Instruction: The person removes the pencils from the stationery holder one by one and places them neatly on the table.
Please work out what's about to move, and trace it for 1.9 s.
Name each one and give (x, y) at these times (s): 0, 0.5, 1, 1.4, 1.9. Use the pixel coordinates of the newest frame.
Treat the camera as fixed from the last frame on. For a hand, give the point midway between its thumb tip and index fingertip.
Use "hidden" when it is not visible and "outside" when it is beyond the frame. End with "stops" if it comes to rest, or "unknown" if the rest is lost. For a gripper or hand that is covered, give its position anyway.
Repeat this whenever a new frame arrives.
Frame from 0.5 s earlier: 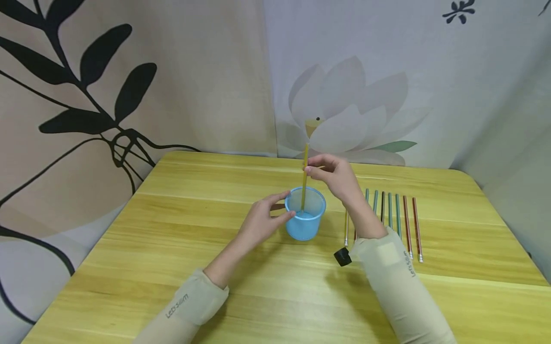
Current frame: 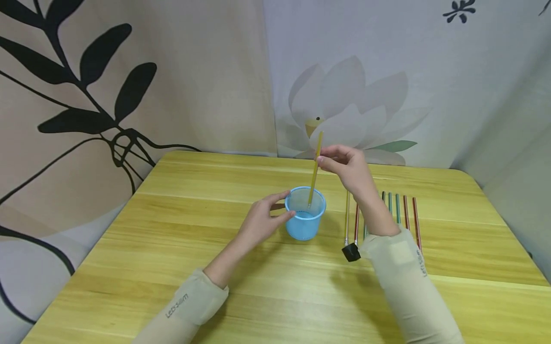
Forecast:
yellow pencil: (315, 171) (331, 161) (355, 159) (380, 165) hidden
right hand: (313, 157) (328, 148) (353, 146) (378, 150) unknown

